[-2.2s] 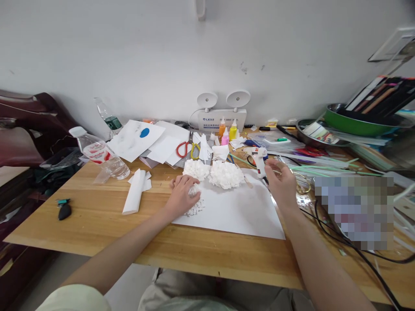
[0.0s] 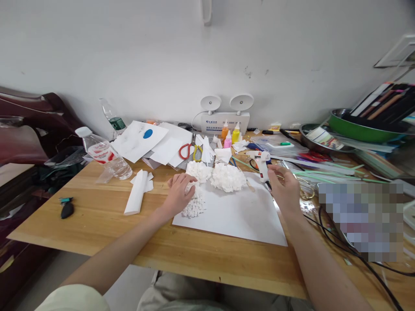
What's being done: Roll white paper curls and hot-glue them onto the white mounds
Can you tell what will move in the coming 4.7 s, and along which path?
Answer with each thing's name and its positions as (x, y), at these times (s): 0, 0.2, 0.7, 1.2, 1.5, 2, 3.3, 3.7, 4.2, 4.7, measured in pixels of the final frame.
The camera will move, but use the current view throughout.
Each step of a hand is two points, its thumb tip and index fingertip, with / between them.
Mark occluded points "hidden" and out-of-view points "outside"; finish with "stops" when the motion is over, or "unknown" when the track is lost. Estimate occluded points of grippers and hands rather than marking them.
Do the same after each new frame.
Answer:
small white paper strip: hidden hidden hidden hidden hidden (212, 145) (233, 185) (231, 187) (216, 185) (217, 200)
left hand: (192, 186)/(197, 183) (199, 193)/(199, 186) (198, 191)/(201, 186) (205, 153)/(209, 152) (210, 152)/(213, 153) (208, 145)/(214, 146) (234, 186)/(244, 176) (234, 188)/(235, 192) (213, 183)/(214, 187) (220, 201)/(221, 205)
right hand: (270, 170)/(268, 166) (270, 170)/(267, 166) (270, 171)/(268, 166) (269, 170)/(266, 167) (269, 169)/(266, 167) (271, 168)/(267, 165) (239, 188)/(236, 186) (237, 186)/(235, 186) (223, 184)/(223, 187) (224, 199)/(224, 201)

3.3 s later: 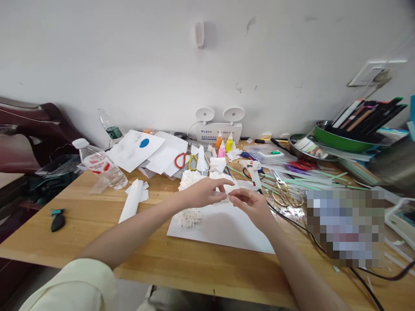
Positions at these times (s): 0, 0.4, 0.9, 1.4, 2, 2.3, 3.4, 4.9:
small white paper strip: (226, 195) (224, 196) (209, 195) (211, 209) (208, 206) (210, 206) (213, 206) (215, 206)
left hand: (227, 196)/(236, 186) (227, 198)/(228, 202) (207, 193)/(208, 197) (213, 211)/(214, 214) (205, 206)/(205, 212) (210, 205)/(208, 210) (214, 203)/(214, 208) (215, 206)/(217, 210)
right hand: (231, 197)/(229, 196) (230, 195)/(228, 195) (216, 194)/(217, 196) (217, 209)/(217, 210) (215, 210)/(214, 204) (217, 208)/(218, 210) stops

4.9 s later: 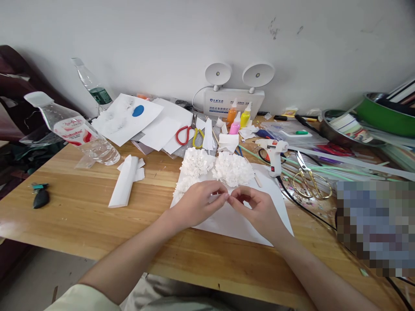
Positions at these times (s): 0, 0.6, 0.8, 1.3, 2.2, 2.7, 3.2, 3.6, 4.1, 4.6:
left hand: (227, 196)/(228, 200) (229, 197)/(230, 199) (230, 195)/(231, 199) (233, 195)/(235, 193) (234, 191)/(235, 193) (229, 190)/(229, 194) stops
right hand: (230, 198)/(231, 201) (229, 198)/(228, 195) (230, 197)/(228, 192) (234, 191)/(232, 186) (237, 188)/(236, 188) (234, 190)/(233, 190) (230, 195)/(229, 193) (230, 196)/(232, 196) stops

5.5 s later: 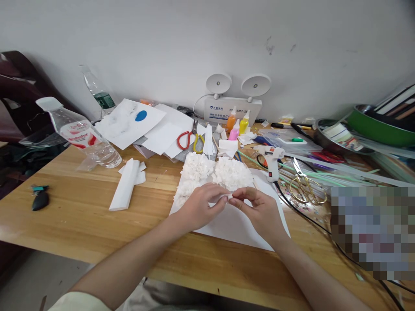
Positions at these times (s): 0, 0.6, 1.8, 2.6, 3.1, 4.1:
right hand: (231, 200)/(233, 198) (232, 197)/(234, 193) (231, 198)/(230, 197) (231, 201)/(230, 201) (229, 201)/(228, 200) (231, 198)/(227, 190)

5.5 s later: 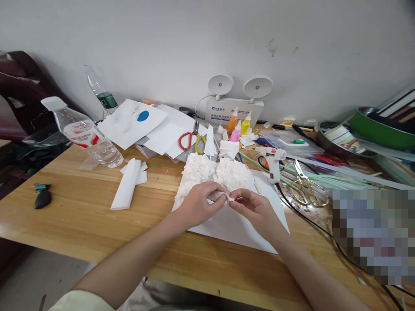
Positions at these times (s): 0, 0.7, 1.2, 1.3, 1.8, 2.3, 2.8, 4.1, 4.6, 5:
left hand: (225, 197)/(227, 199) (225, 199)/(230, 202) (224, 201)/(231, 204) (224, 201)/(231, 204) (224, 204)/(237, 190) (228, 200)/(229, 202) (230, 199)/(231, 201) (227, 195)/(230, 196) stops
right hand: (231, 202)/(231, 202) (230, 202)/(231, 201) (229, 202)/(233, 202) (229, 202)/(233, 200) (228, 204)/(227, 197) (232, 199)/(230, 197) (234, 198)/(230, 196) (231, 203)/(230, 202) (231, 201)/(234, 199) (232, 199)/(231, 193)

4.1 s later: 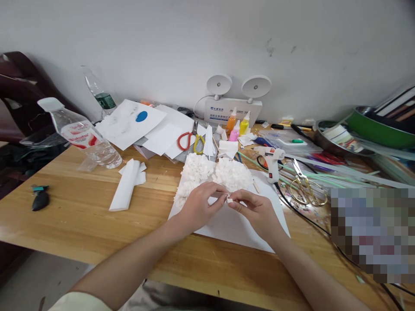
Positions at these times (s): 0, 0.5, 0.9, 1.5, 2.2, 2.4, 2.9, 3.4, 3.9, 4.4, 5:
left hand: (226, 196)/(229, 197) (226, 197)/(231, 199) (226, 198)/(231, 198) (227, 195)/(230, 195) (224, 195)/(227, 198) (224, 194)/(224, 197) (224, 194)/(226, 196) (226, 196)/(230, 198) (227, 197)/(233, 198) (225, 199)/(233, 188) (227, 195)/(230, 198)
right hand: (230, 203)/(229, 202) (230, 201)/(233, 200) (230, 199)/(230, 193) (232, 198)/(232, 197) (230, 201)/(230, 200) (231, 199)/(231, 198) (232, 200)/(233, 199) (230, 202)/(231, 203) (231, 200)/(234, 197) (230, 199)/(228, 195) (231, 202)/(232, 202)

